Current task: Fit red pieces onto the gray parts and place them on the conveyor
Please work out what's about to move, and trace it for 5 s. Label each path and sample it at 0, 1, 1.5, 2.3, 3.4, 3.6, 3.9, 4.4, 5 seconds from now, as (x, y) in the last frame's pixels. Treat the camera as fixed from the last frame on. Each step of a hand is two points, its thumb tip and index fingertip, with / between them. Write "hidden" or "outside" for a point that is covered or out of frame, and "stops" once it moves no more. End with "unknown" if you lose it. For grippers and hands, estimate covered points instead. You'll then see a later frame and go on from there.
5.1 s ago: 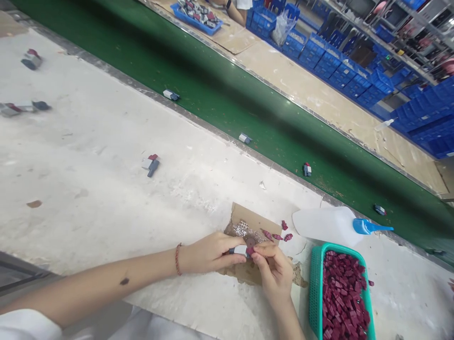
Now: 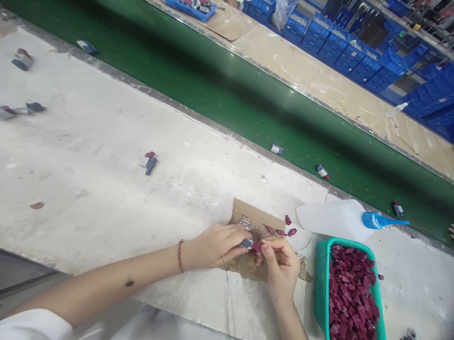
gray plastic part: (246, 244) (247, 245) (265, 190) (379, 204) stops
gray plastic part: (277, 149) (277, 149) (277, 149) hidden (239, 228) (239, 228) (243, 236) (242, 241) (242, 245)
small red piece: (258, 246) (257, 249) (274, 192) (313, 163) stops
small red piece: hidden hidden hidden (353, 272) (256, 243) (254, 242) (262, 241) (254, 243) (253, 247)
left hand: (247, 250)/(252, 242) (246, 249)/(247, 248) (254, 190)/(259, 185) (322, 182)/(328, 182) (250, 235)/(246, 227) (249, 234)/(245, 229) (249, 245)/(245, 238) (241, 244)/(248, 243) (248, 252)/(248, 248)
right hand: (265, 242)/(261, 248) (252, 248)/(252, 256) (345, 268)/(331, 257) (359, 274)/(350, 263) (260, 239)/(260, 254) (258, 239)/(258, 253) (269, 238)/(267, 243) (261, 241)/(257, 252) (258, 245)/(252, 263)

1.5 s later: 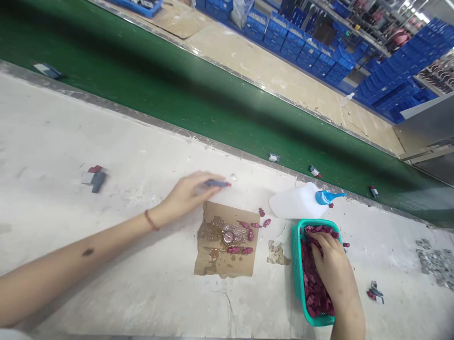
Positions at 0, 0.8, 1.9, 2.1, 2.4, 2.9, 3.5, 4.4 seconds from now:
gray plastic part: (216, 183) (312, 178) stops
gray plastic part: (274, 158) hidden (200, 225) (196, 225) (204, 232) (206, 237) (207, 242) (228, 149)
small red piece: (228, 184) (260, 150) stops
small red piece: hidden (319, 243) (226, 238) (225, 236) (229, 233) (218, 237) (218, 241) (238, 148)
left hand: (220, 186)/(226, 181) (290, 169)/(296, 168) (219, 230)/(218, 224) (217, 229)/(215, 226) (219, 240)/(217, 235) (215, 242)/(222, 240) (221, 248)/(224, 244) (228, 152)/(234, 142)
right hand: (315, 242)/(304, 235) (323, 243)/(318, 236) (233, 233)/(235, 247) (232, 233)/(233, 247) (239, 230)/(239, 235) (230, 234)/(229, 245) (228, 238)/(226, 257) (307, 227)/(305, 230)

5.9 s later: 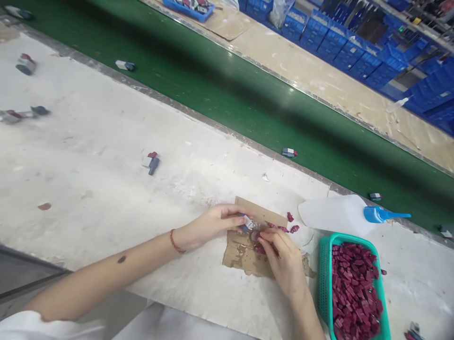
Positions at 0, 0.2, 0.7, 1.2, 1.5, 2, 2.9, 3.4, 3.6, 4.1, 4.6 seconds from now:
gray plastic part: (248, 224) (245, 223) (251, 224) (250, 221) (248, 228) (251, 237) (255, 243) (255, 218) (262, 189) (275, 139) (275, 139)
gray plastic part: (126, 65) (126, 65) (126, 65) (126, 65) (126, 65) (126, 65) (126, 65) (126, 65) (126, 65) (220, 116) (238, 122)
small red piece: (258, 236) (257, 236) (263, 233) (272, 232) (274, 231) (264, 234) (268, 240) (268, 214) (273, 189) (281, 135) (281, 135)
small red piece: hidden hidden hidden hidden hidden hidden hidden hidden hidden (343, 247) (309, 253)
left hand: (250, 224)/(253, 219) (248, 238)/(254, 220) (254, 238)/(252, 232) (253, 234)/(251, 226) (250, 239)/(245, 232) (251, 239)/(238, 256) (253, 255)/(245, 261) (244, 218)/(244, 216) (258, 191)/(257, 189) (242, 130)/(243, 117) (241, 115)/(241, 120)
right hand: (263, 237)/(257, 241) (262, 239)/(258, 245) (263, 239)/(260, 245) (269, 238)/(270, 240) (272, 240)/(274, 240) (261, 247)/(260, 246) (257, 249)/(255, 256) (339, 257)/(332, 251) (336, 252)/(329, 247) (346, 251)/(340, 243) (317, 254)/(310, 254)

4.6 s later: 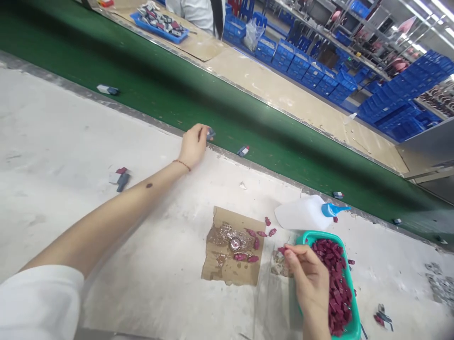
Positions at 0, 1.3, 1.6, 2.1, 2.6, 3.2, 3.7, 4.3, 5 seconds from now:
gray plastic part: (209, 134) (215, 229) (220, 234) (222, 236) (229, 245) (234, 191) (252, 159) stops
gray plastic part: (108, 90) (108, 90) (108, 90) (108, 90) (108, 90) (108, 90) (175, 136) (226, 171) (214, 222)
small red piece: (282, 250) (234, 237) (234, 236) (231, 235) (239, 244) (245, 191) (259, 160) stops
left hand: (214, 128)/(216, 132) (229, 240)/(233, 240) (231, 246)/(233, 248) (231, 247)/(232, 248) (231, 255)/(231, 253) (235, 191)/(234, 192) (213, 140)/(216, 132) (223, 162)/(225, 166) (229, 225)/(227, 218)
right hand: (287, 249)/(283, 250) (246, 237)/(247, 246) (247, 239)/(247, 246) (241, 239)/(240, 249) (239, 248)/(234, 264) (310, 247)/(302, 242) (306, 246)/(301, 245) (308, 247)/(304, 242) (252, 243)/(254, 253)

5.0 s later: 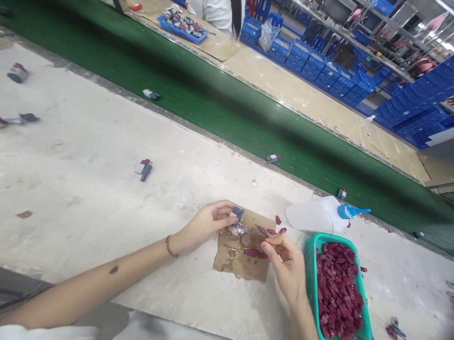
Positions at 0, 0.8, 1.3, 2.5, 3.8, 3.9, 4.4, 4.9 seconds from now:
gray plastic part: (236, 214) (227, 215) (232, 232) (243, 243) (269, 154) stops
gray plastic part: (150, 94) (150, 94) (150, 94) (150, 94) (234, 138) (236, 139) (240, 172) (227, 213)
small red piece: (262, 247) (247, 237) (253, 241) (250, 246) (274, 152) stops
small red piece: hidden hidden hidden hidden (301, 259) (285, 253) (258, 240) (262, 238)
left hand: (243, 221)/(240, 214) (237, 231)/(242, 214) (239, 243)/(240, 245) (239, 251)/(244, 248) (233, 140)/(235, 135) (236, 142)/(237, 139) (246, 172)/(249, 169) (234, 207)/(240, 211)
right hand: (264, 240)/(265, 250) (250, 237)/(249, 248) (259, 240)/(259, 244) (256, 259)/(249, 257) (303, 258)/(301, 256) (287, 249)/(286, 252) (257, 234)/(252, 230) (263, 233)/(259, 233)

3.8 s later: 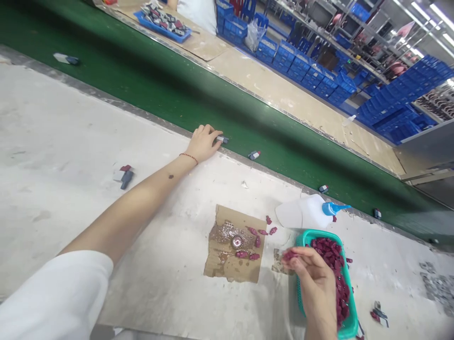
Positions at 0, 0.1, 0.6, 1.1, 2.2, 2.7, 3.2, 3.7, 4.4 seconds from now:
gray plastic part: (221, 140) (224, 140) (227, 175) (214, 217) (221, 220) (218, 221) (216, 224) (219, 234) (221, 241)
small red piece: (289, 256) (274, 252) (248, 241) (252, 239) (256, 240) (235, 238) (235, 238) (246, 241) (233, 244)
left hand: (221, 141)/(223, 136) (224, 143)/(225, 140) (234, 174)/(237, 171) (223, 210)/(229, 213) (227, 229)/(228, 222) (225, 228)/(229, 220) (227, 231)/(226, 225) (230, 240)/(225, 244) (231, 246)/(225, 251)
right hand: (291, 255)/(290, 253) (276, 248)/(276, 251) (247, 235)/(242, 232) (252, 234)/(249, 234) (258, 231)/(255, 241) (238, 235)/(235, 243) (237, 238)/(232, 244) (251, 231)/(248, 241) (236, 242)/(232, 252)

